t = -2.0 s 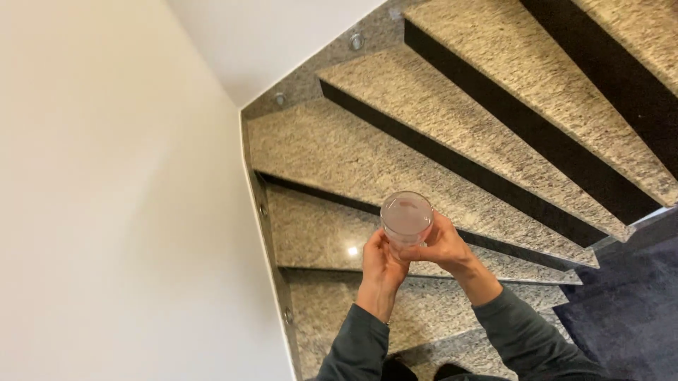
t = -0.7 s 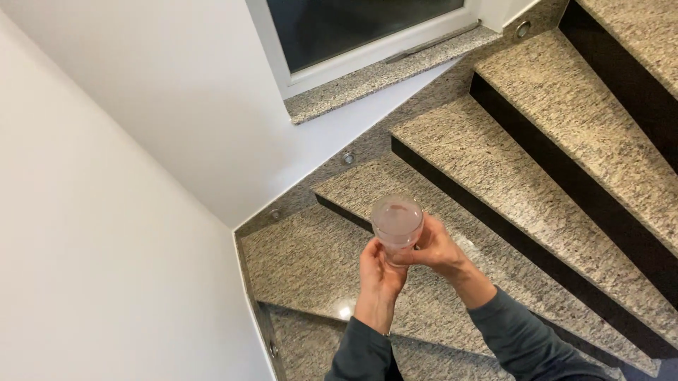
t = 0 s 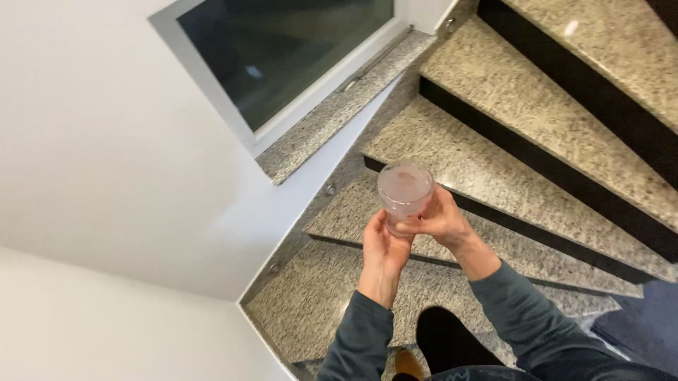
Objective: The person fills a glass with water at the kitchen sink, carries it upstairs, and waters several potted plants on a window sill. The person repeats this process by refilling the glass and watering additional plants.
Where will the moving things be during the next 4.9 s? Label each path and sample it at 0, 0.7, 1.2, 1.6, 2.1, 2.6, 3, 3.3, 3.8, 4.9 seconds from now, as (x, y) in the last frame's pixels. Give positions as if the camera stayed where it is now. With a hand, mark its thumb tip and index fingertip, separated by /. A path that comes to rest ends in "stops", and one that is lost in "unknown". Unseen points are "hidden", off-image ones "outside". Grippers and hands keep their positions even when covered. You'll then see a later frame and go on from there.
clear drinking glass with red print: (405, 196) (422, 88) outside outside outside outside outside outside outside outside
left hand: (387, 206)/(393, 202) (409, 102)/(415, 99) outside outside outside outside outside outside outside outside
right hand: (392, 234)/(401, 178) (407, 111)/(421, 73) outside outside outside outside outside outside outside outside

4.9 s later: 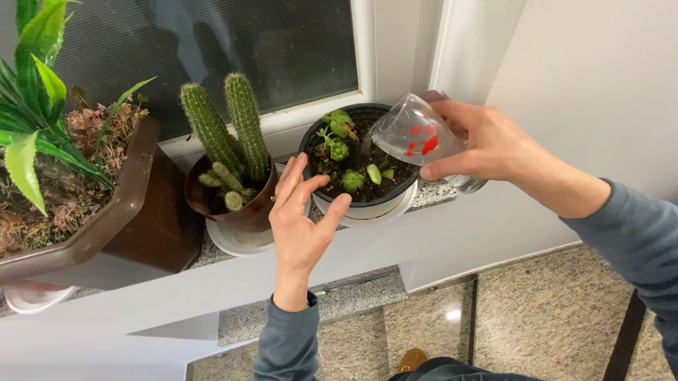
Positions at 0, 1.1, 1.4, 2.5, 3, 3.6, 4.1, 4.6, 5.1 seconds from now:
clear drinking glass with red print: (424, 140) (435, 134) (434, 129) (436, 119) (444, 118) (445, 96) (326, 120) (293, 127) (287, 122)
left hand: (345, 196)/(327, 180) (368, 213)/(322, 168) (369, 212)/(319, 162) (367, 204)/(314, 152) (365, 201)/(310, 148) (369, 198)/(326, 158) (333, 224)/(296, 201) (306, 235)/(273, 216) (308, 237)/(275, 219)
right hand: (422, 176)/(423, 119) (435, 171)/(442, 113) (430, 163)/(441, 104) (434, 155)/(445, 93) (445, 155)/(454, 95) (438, 136)/(440, 67) (340, 158)/(324, 88) (314, 152)/(290, 93) (304, 153)/(291, 90)

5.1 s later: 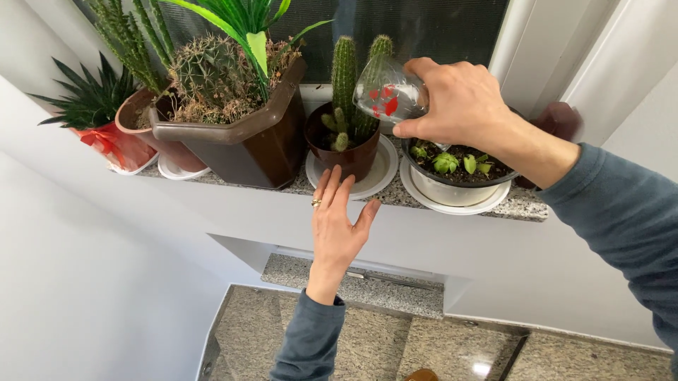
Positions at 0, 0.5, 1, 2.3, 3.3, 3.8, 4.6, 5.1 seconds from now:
clear drinking glass with red print: (395, 97) (414, 94) (361, 180) (188, 69) (184, 70) (132, 257) outside outside
left hand: (374, 201)/(353, 177) (382, 220)/(359, 191) (396, 232)/(348, 195) (153, 115)/(147, 106) (141, 107)/(135, 82) (178, 268)/(143, 260) outside outside
right hand: (399, 128)/(409, 72) (403, 131)/(419, 71) (344, 221)/(360, 148) (318, 112)/(304, 92) (300, 101)/(290, 82) (300, 157)/(280, 142) outside/(176, 371) outside

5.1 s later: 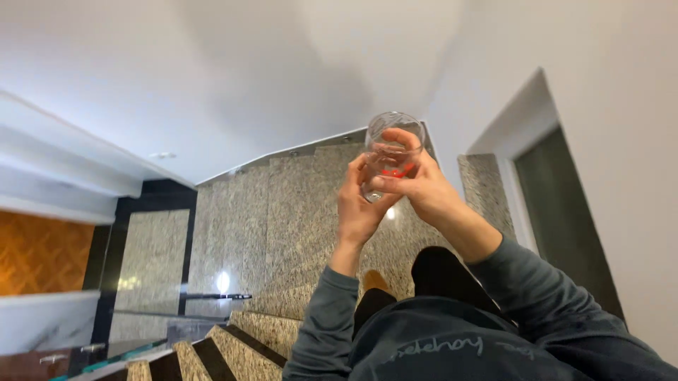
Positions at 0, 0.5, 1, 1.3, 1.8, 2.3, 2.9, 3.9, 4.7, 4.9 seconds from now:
clear drinking glass with red print: (391, 155) (336, 91) (322, 88) (297, 87) (233, 96) (219, 109) (211, 92) (149, 124) (118, 136) (115, 141)
left hand: (405, 188)/(374, 152) (284, 166)/(279, 161) (280, 164)/(282, 161) (260, 168)/(263, 165) (227, 164)/(229, 161) (223, 145)/(222, 141) (208, 129)/(208, 128) (171, 166)/(169, 167) (129, 163)/(128, 161) (123, 166)/(123, 164)
right hand: (371, 184)/(386, 133) (329, 99)/(328, 77) (325, 100)/(312, 83) (299, 98)/(289, 83) (239, 106)/(226, 95) (227, 114)/(212, 109) (220, 98)/(204, 93) (157, 127)/(143, 126) (126, 139)/(110, 138) (123, 145)/(109, 143)

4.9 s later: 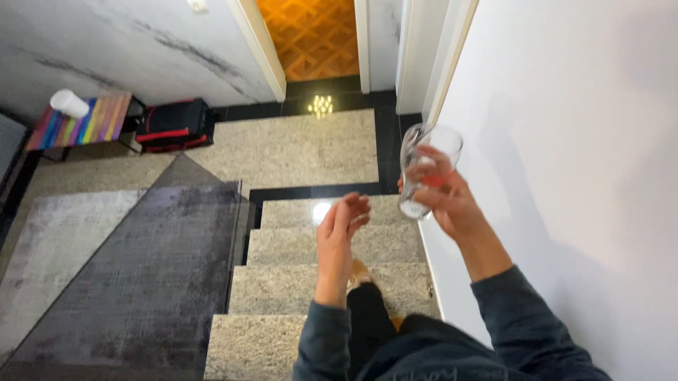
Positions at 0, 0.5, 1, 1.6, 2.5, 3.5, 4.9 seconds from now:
clear drinking glass with red print: (428, 169) (352, 121) (341, 99) (372, 80) (351, 59) (353, 20) outside
left hand: (342, 204)/(356, 195) (310, 149)/(318, 141) (304, 120)/(310, 113) (354, 95)/(359, 92) (331, 70)/(336, 67) (342, 28)/(344, 27) outside
right hand: (416, 198)/(421, 149) (346, 138)/(350, 107) (338, 105)/(338, 85) (371, 84)/(370, 67) (350, 58)/(348, 50) (352, 19)/(350, 15) outside

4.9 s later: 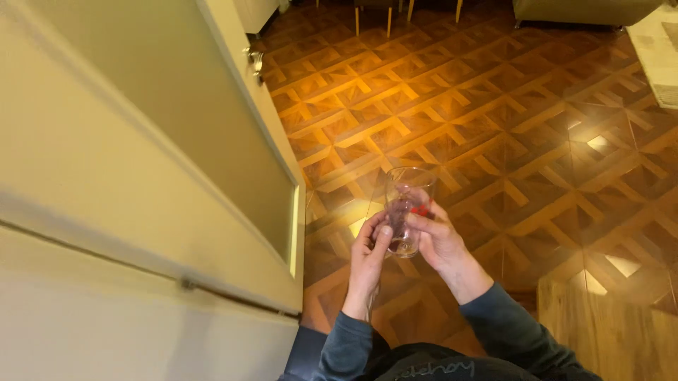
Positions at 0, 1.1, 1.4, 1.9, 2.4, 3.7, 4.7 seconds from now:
clear drinking glass with red print: (408, 210) (329, 9) outside outside outside outside outside
left hand: (388, 228)/(385, 212) (321, 19)/(319, 21) outside outside outside outside outside
right hand: (405, 217)/(404, 188) (326, 15)/outside outside outside outside outside outside

